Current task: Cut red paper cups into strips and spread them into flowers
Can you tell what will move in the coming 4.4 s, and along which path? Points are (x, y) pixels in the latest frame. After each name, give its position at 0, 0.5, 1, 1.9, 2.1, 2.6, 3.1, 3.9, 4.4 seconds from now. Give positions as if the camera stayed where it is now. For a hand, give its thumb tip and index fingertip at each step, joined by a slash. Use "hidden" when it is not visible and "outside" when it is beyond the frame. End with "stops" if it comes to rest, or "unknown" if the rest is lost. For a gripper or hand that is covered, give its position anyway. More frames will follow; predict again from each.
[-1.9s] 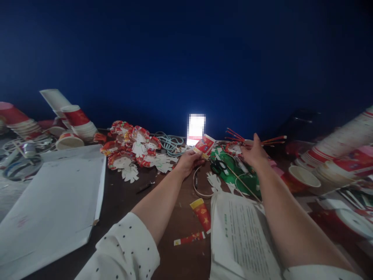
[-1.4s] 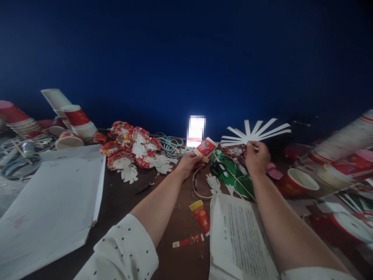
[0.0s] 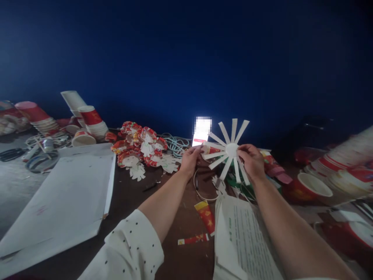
paper cup flower with spread strips: (231, 150) (230, 151) (230, 152) (229, 152) (229, 152) (228, 152) (251, 146) (249, 147) (244, 139)
right hand: (237, 151)/(239, 149) (235, 152)/(236, 151) (235, 152)/(236, 151) (234, 153)/(234, 153) (234, 154)/(235, 153) (235, 152)/(237, 151) (246, 152)/(248, 149) (245, 153)/(248, 149) (242, 146)/(244, 147)

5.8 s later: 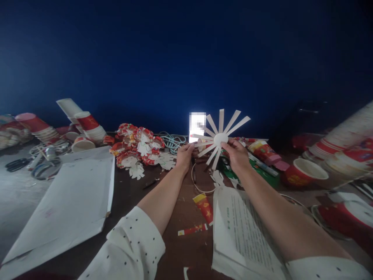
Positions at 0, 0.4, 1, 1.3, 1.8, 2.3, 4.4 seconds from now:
red paper cup: (203, 146) (206, 145) (202, 145) (203, 145) (206, 145) (207, 145) (210, 141)
paper cup flower with spread strips: (221, 140) (223, 137) (217, 140) (217, 139) (249, 130) (249, 138) (240, 146)
left hand: (196, 142)/(197, 142) (201, 145)/(199, 142) (196, 143)/(197, 146) (204, 148)/(201, 144) (195, 143)/(192, 141) (199, 147)/(197, 145) (209, 152)/(209, 149)
right hand: (221, 142)/(225, 140) (224, 141)/(226, 140) (219, 144)/(222, 144) (219, 143)/(222, 143) (246, 133)/(248, 136) (244, 140)/(245, 140) (214, 145)/(213, 142)

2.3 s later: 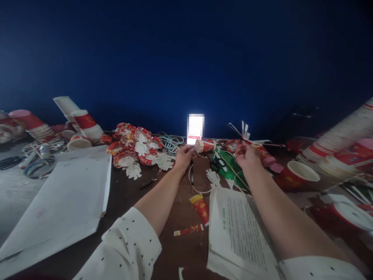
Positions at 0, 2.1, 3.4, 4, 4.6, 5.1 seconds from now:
red paper cup: (205, 146) (207, 142) (205, 142) (196, 138) (187, 135) (190, 136)
paper cup flower with spread strips: (245, 140) (237, 148) stops
black-handled scissors: hidden (215, 157) (218, 149) (199, 156) stops
left hand: (196, 149)/(195, 146) (207, 153)/(206, 151) (195, 146)/(195, 147) unknown
right hand: (241, 142)/(242, 142) (211, 146)/(210, 143) (212, 146)/(213, 144) (196, 162)/(195, 159) (195, 164)/(192, 158) (194, 163)/(192, 157)

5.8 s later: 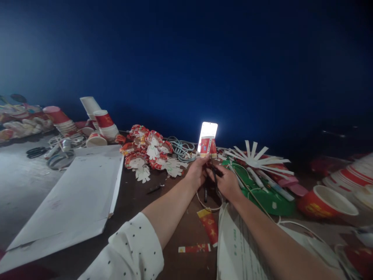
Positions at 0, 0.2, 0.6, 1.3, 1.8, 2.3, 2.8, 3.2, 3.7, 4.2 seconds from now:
red paper cup: (208, 147) (209, 148) (211, 147) (212, 150) (212, 148) (213, 150) stops
black-handled scissors: (211, 163) (212, 163) (212, 164) (213, 165) (214, 164) (215, 164) (216, 164) (217, 165) (219, 165) (221, 165)
right hand: (208, 171)/(206, 166) (209, 170)/(207, 165) (209, 170)/(207, 166) (208, 170)/(207, 168) (208, 170)/(208, 171) (208, 167)/(208, 167) (210, 165)/(209, 168) (212, 162)/(212, 170) (213, 161)/(214, 169) (214, 161)/(217, 167)

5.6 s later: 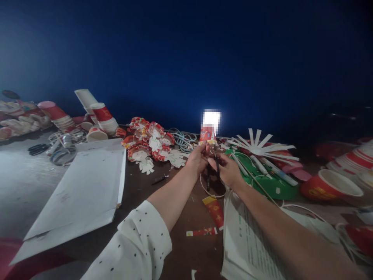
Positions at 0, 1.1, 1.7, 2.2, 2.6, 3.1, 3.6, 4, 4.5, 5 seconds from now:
red paper cup: (207, 136) (210, 134) (208, 135) (213, 138) (214, 139) (216, 140) (215, 140) (214, 139) (209, 136) (210, 136)
black-handled scissors: (216, 153) (216, 153) (216, 154) (220, 154) (221, 155) (224, 154) (227, 154) (225, 154) (216, 155) (214, 157)
left hand: (206, 142)/(205, 143) (209, 140)/(208, 146) (208, 141)/(207, 146) (212, 143)/(211, 149) unknown
right hand: (209, 160)/(208, 155) (209, 161)/(210, 154) (210, 160)/(209, 155) (212, 157)/(211, 156) (213, 157)/(212, 157) (218, 151)/(220, 159) (219, 150)/(221, 156) (219, 150)/(219, 156) (208, 161)/(208, 159) (208, 162)/(208, 160)

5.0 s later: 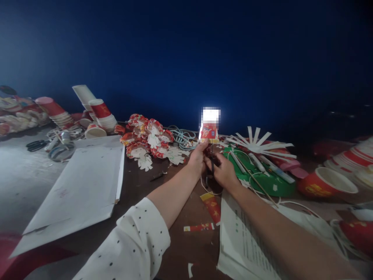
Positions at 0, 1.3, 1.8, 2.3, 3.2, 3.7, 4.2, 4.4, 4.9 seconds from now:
red paper cup: (209, 133) (214, 136) (215, 135) (217, 138) (215, 137) (212, 136) (214, 135) stops
black-handled scissors: (212, 155) (216, 154) (218, 152) (221, 152) stops
left hand: (208, 139)/(209, 143) (212, 141)/(211, 147) (214, 142)/(212, 148) (215, 142)/(212, 150) (214, 142)/(210, 148) (213, 140)/(209, 147) (214, 141)/(211, 146) (214, 142)/(211, 148) (210, 140)/(209, 145)
right hand: (206, 159)/(206, 157) (209, 157)/(211, 160) (209, 155)/(213, 159) (214, 149)/(215, 156) (221, 140)/(219, 146) (215, 147)/(215, 155) stops

